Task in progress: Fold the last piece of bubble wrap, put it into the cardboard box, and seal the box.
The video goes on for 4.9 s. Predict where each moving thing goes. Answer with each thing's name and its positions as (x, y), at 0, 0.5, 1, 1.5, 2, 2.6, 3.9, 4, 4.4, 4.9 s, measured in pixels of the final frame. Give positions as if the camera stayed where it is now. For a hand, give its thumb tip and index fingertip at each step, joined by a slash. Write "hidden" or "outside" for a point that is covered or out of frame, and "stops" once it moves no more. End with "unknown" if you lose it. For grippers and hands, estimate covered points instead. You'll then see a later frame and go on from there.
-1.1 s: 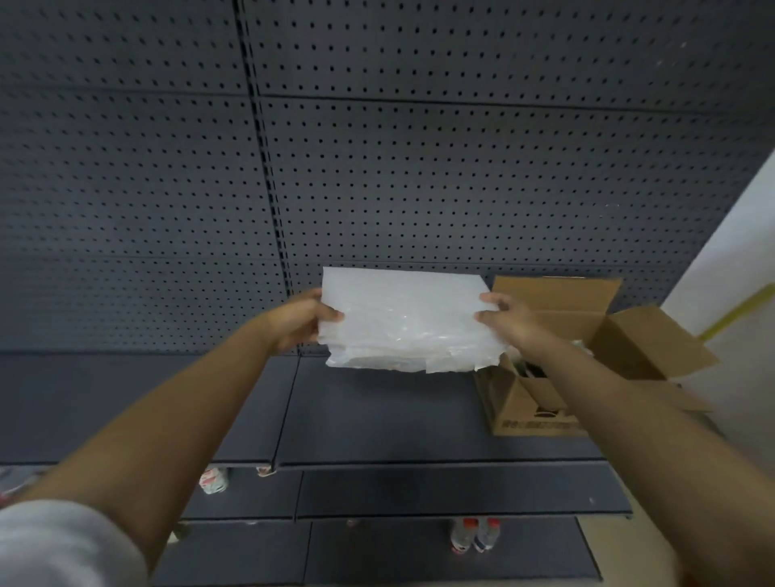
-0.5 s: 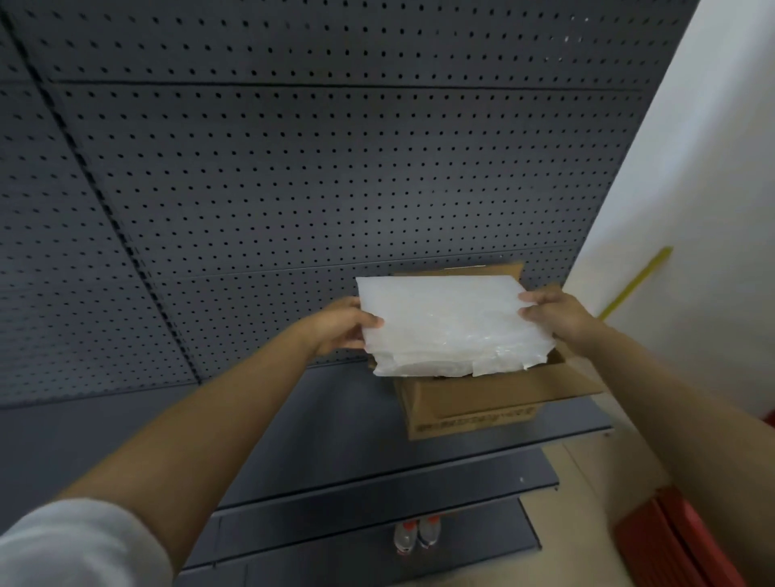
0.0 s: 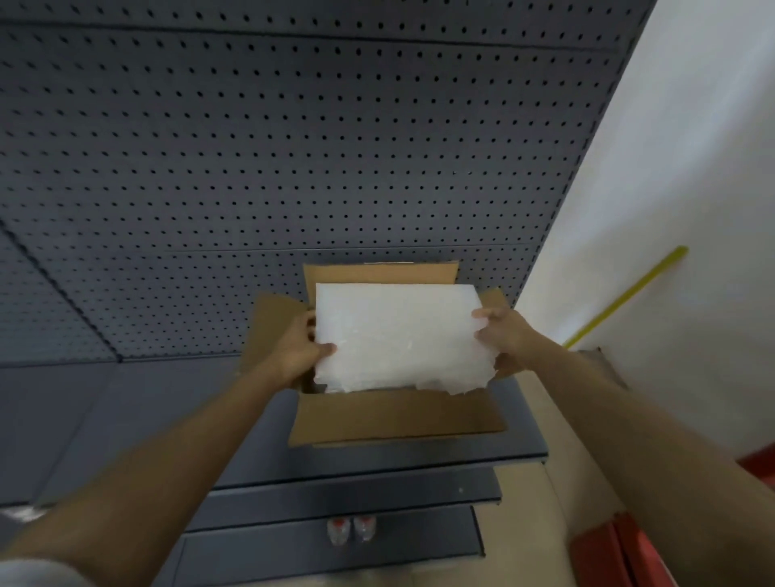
folded white bubble wrap: (402, 336) (399, 336) (395, 333) (391, 334) (389, 330) (383, 337) (378, 333) (379, 333) (380, 338) (385, 333)
left hand: (336, 347)/(324, 317) (323, 359)/(317, 316) (316, 379)/(336, 317) (310, 389)/(353, 325) (334, 392)/(366, 323) (351, 397)/(387, 340) (364, 398)/(369, 326) (343, 397)/(367, 327) (329, 383)/(365, 332) (335, 378)/(359, 331)
right hand: (480, 336)/(471, 320) (467, 348)/(451, 320) (457, 367)/(438, 326) (435, 372)/(411, 320) (433, 382)/(406, 313) (396, 397)/(395, 336) (402, 401)/(382, 338) (415, 401)/(388, 338) (435, 395)/(392, 342) (436, 373)/(410, 331)

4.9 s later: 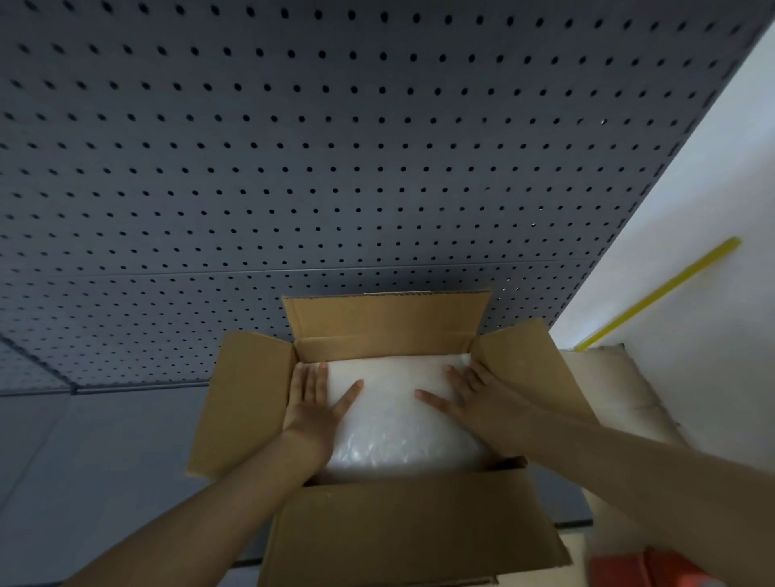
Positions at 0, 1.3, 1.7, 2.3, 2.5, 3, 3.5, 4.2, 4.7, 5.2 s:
folded white bubble wrap: (394, 418) (414, 511) (414, 511) (414, 511) (414, 511) (414, 511) (414, 511) (414, 511) (414, 511) hidden
left hand: (328, 434)/(358, 372) (252, 405)/(253, 356) (283, 391)/(265, 333) (335, 474)/(341, 415) (330, 456)/(339, 417) (272, 544)/(309, 421) (324, 432)/(312, 388) (338, 412)/(331, 374) (330, 424)/(331, 398) (339, 398)/(325, 363)
right hand: (457, 430)/(426, 387) (472, 401)/(464, 392) (493, 436)/(458, 389) (513, 430)/(468, 410) (520, 436)/(481, 418) (519, 490)/(491, 414) (500, 417)/(526, 352) (447, 396)/(448, 335) (401, 390)/(398, 352) (420, 395)/(420, 356)

